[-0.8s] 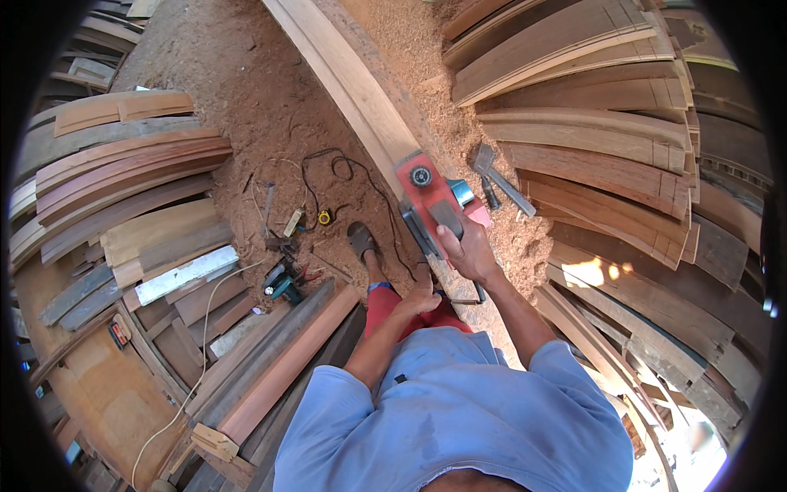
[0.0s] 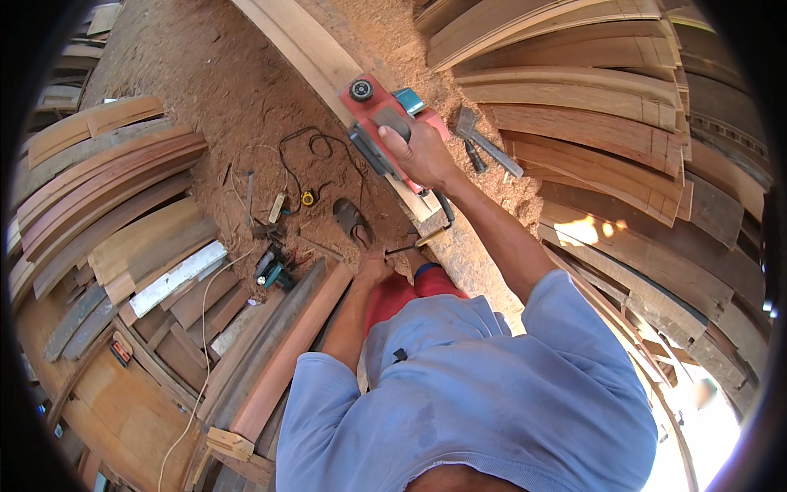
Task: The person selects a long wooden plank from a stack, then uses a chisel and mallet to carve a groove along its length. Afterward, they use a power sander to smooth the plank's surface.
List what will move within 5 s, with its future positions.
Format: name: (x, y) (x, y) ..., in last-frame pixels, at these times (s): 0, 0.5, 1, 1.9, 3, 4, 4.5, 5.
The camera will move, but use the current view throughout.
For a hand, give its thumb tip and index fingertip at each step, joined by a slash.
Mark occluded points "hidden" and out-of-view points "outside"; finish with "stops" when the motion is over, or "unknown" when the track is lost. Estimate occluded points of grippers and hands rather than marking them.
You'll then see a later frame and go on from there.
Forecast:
red electric planer: (387, 129) (362, 98) (454, 216) (421, 171) (345, 78) (277, 10) outside (324, 63)
black power cord: (396, 251) (389, 234) (416, 245) (416, 245) (381, 204) (334, 140) (307, 108) (317, 123)
left hand: (389, 260)/(386, 250) (383, 248)/(376, 237) (359, 166)/(355, 159) (348, 168)/(358, 161) (368, 179)/(366, 167) (363, 164)/(342, 159) (378, 123)/(341, 124) (291, 59)/(289, 51)
right hand: (383, 131)/(397, 137) (357, 97)/(374, 107) (465, 244)/(468, 226) (425, 195)/(436, 187) (335, 81)/(358, 90) (264, 4)/(291, 20) outside (314, 84)/(328, 74)

